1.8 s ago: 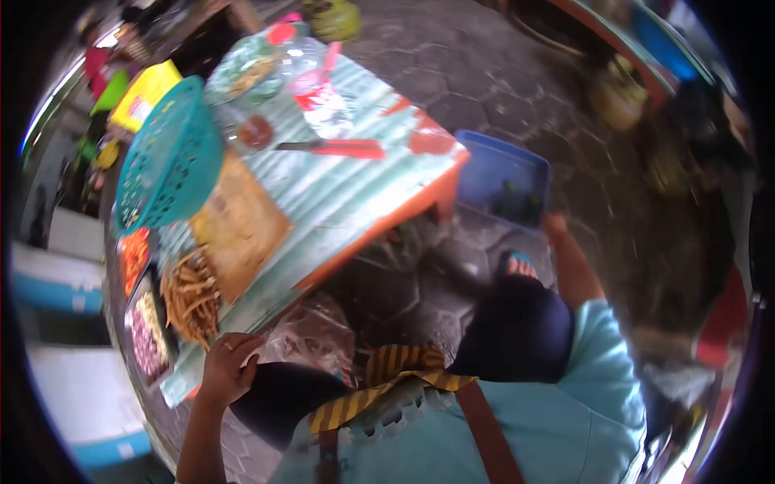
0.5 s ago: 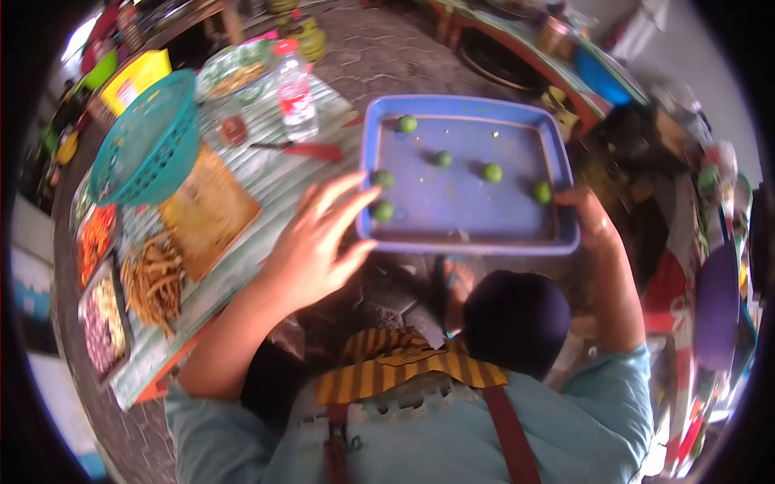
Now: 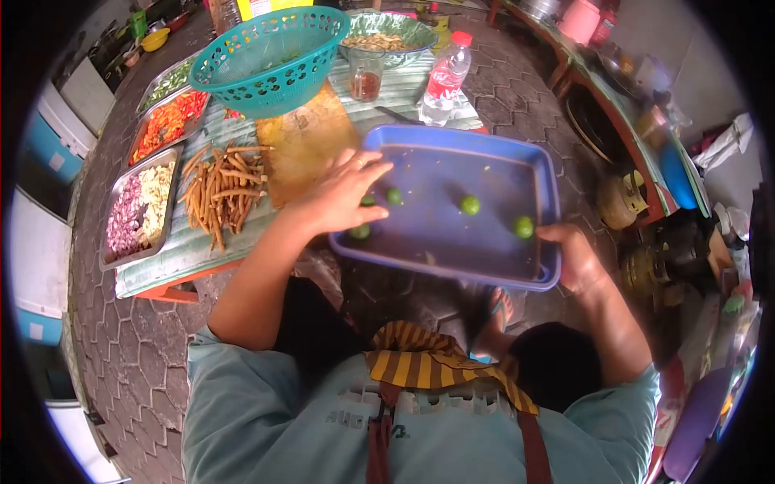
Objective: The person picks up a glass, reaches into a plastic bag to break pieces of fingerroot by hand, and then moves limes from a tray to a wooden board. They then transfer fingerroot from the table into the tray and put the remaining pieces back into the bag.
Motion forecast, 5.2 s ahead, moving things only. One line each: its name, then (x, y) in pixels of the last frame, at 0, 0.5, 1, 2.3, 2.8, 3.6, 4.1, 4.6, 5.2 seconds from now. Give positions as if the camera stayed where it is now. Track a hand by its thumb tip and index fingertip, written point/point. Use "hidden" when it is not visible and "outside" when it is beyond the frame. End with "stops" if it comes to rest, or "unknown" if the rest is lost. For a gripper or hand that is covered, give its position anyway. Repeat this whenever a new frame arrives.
blue plastic tray: (446, 206) (431, 204) (431, 204) (436, 205) (437, 193) (445, 205) (450, 203) (477, 204) (546, 240)
green lime: (360, 229) (345, 230) (345, 228) (348, 243) (354, 234) (363, 221) (325, 170) (298, 133) (308, 131)
green lime: (523, 226) (499, 223) (500, 225) (503, 226) (500, 227) hidden hidden hidden hidden
green lime: (469, 204) (448, 203) (448, 203) (451, 206) hidden hidden hidden hidden hidden
green lime: (394, 196) (384, 180) (397, 221) hidden hidden hidden hidden hidden hidden
left hand: (381, 214)/(388, 167) (373, 191)/(375, 173) (399, 208)/(424, 195) (344, 117)/(342, 104) (495, 222)/(505, 203) (315, 123)/(318, 104) (372, 230)/(384, 217) (304, 133)/(308, 124) (296, 139)/(303, 121)
right hand: (542, 229)/(525, 227) (519, 225)/(505, 223) (518, 224)/(505, 224) (524, 227)/(509, 225) (519, 224)/(505, 223) (535, 222)/(521, 221) (537, 217)/(521, 216) (573, 226)/(559, 221) (572, 255)/(573, 244)

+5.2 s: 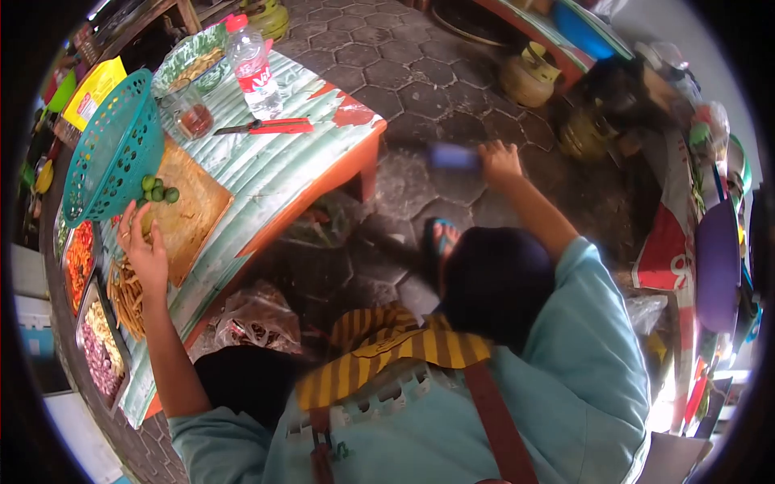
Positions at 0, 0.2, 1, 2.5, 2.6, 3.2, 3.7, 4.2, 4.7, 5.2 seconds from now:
blue plastic tray: (455, 157) (474, 146) (286, 187) (200, 483) (206, 472) (234, 403) (228, 363) (228, 366) (234, 362) (232, 383)
pile of fingerroot: (125, 294) (125, 294) (125, 294) (125, 294) (125, 294) (136, 305) (138, 337) (141, 367) (156, 335) (203, 411)
left hand: (151, 223)/(146, 205) (140, 246)/(134, 229) (180, 301)/(169, 278) outside outside (237, 447)/(232, 434) (226, 397)/(225, 386) (225, 397)/(225, 391) (230, 395)/(230, 390) (229, 406)/(228, 405)
right hand: (492, 158)/(487, 147) (509, 140)/(509, 129) (525, 130)/(517, 111) (150, 333)/(138, 331) (149, 320)/(136, 318) (119, 302)/(113, 264) (137, 329)/(131, 299) (116, 339)/(112, 320) (114, 319)/(109, 295) (168, 379)/(152, 359)

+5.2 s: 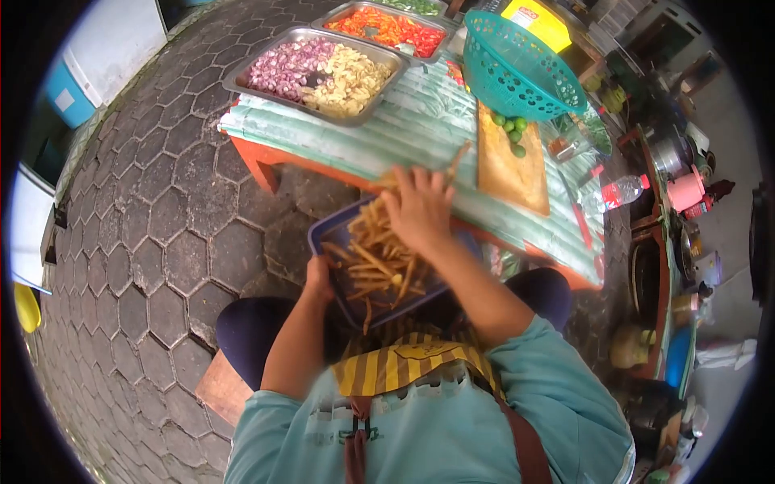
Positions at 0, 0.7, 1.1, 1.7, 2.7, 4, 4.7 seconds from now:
blue plastic tray: (385, 264) (348, 250) (277, 233) (284, 248) stops
pile of fingerroot: (381, 252) (334, 251) (273, 241) (281, 246) stops
clear plastic bag of peelings: (391, 254) (391, 254) (391, 254) (391, 254) (405, 256) (398, 273) (380, 265)
single fingerroot piece: (458, 161) (402, 167) hidden hidden hidden hidden hidden
left hand: (334, 260)/(334, 259) (281, 253)/(291, 249) (238, 265)/(238, 265) (239, 253)/(230, 260) (345, 236)/(352, 239) (359, 250)/(356, 259) (356, 262)/(345, 267)
right hand: (390, 193)/(401, 168) (416, 200)/(408, 187) (411, 254)/(405, 238) (476, 252)/(478, 247) (465, 259)/(468, 247) (429, 240)/(428, 240) (403, 276)/(405, 269)

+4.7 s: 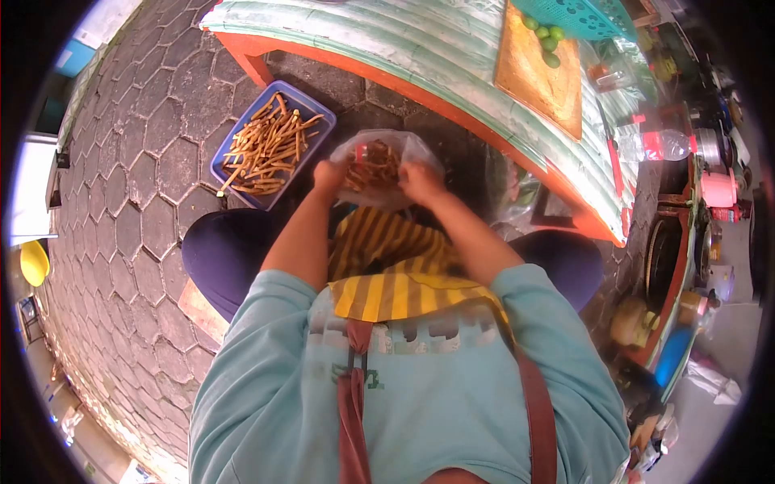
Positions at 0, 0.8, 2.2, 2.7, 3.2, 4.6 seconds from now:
clear plastic bag of peelings: (378, 167) (379, 151) stops
red-handled knife: (612, 154) (612, 154) (671, 141) (448, 127) (392, 148) hidden
single fingerroot piece: hidden hidden hidden (353, 158) (367, 153) (368, 167)
left hand: (351, 162)/(339, 167) (352, 118)/(334, 104) (356, 147)/(369, 143) (363, 153)/(369, 150) (377, 161)/(374, 156) (375, 176)/(370, 167)
right hand: (402, 181)/(405, 174) (405, 168)/(407, 163) (658, 153)/(672, 140) (442, 126)/(436, 115) (404, 156)/(399, 135) (401, 158)/(395, 141)

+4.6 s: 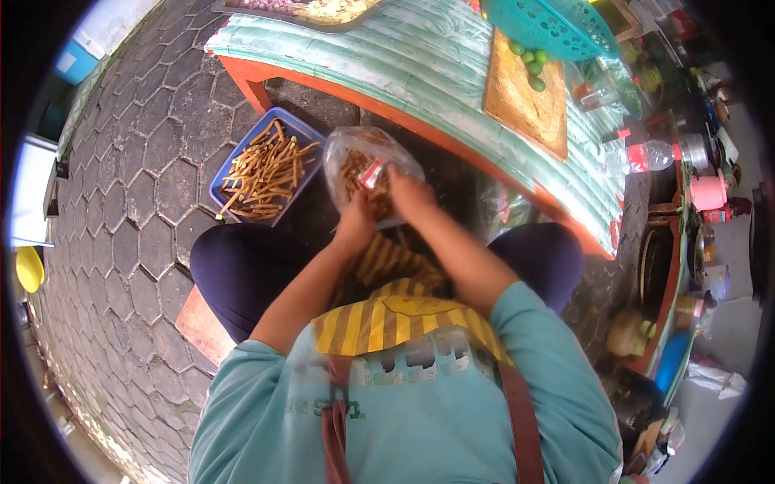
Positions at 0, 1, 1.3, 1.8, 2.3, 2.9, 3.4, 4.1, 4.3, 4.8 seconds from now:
left hand: (371, 202)/(366, 194) (369, 195)/(376, 206) (356, 191)/(364, 195) (362, 191)/(364, 195) (348, 188)/(353, 192) (364, 193)/(361, 202) (362, 187)/(364, 194) (353, 185)/(355, 192) (355, 187)/(355, 196) (368, 193)/(368, 204)
right hand: (395, 184)/(390, 168) (388, 196)/(378, 173) (396, 186)/(385, 162) (391, 198)/(378, 168) (380, 200)/(364, 172) (401, 186)/(393, 162) (384, 201)/(370, 165) (382, 199)/(365, 168) (384, 197)/(364, 168) (403, 187)/(393, 159)

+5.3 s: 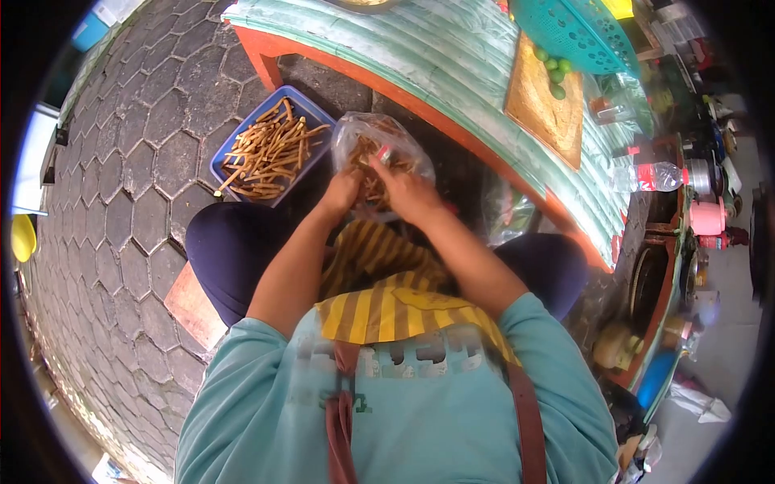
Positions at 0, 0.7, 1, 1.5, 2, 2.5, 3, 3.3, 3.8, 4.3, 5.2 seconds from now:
single fingerroot piece: (364, 167) (383, 180) (365, 167) (369, 170) (373, 172) (384, 177) (358, 168) (361, 167) (368, 168) (368, 175) (359, 172)
left hand: (362, 174)/(368, 179) (382, 195)/(384, 188) (365, 170)/(373, 179) (366, 172)/(368, 182) (364, 172)/(361, 167) (378, 181)/(382, 182) (357, 168)/(368, 172) (359, 170)/(365, 178) (363, 178)/(366, 185) (365, 180)/(368, 186) (360, 172)/(373, 179)
right hand: (396, 187)/(376, 157) (409, 181)/(393, 150) (399, 183)/(380, 152) (393, 186)/(375, 155) (400, 182)/(381, 152) (406, 181)/(391, 150) (391, 183)/(375, 153) (389, 187)/(372, 155) (394, 188)/(373, 158) stops

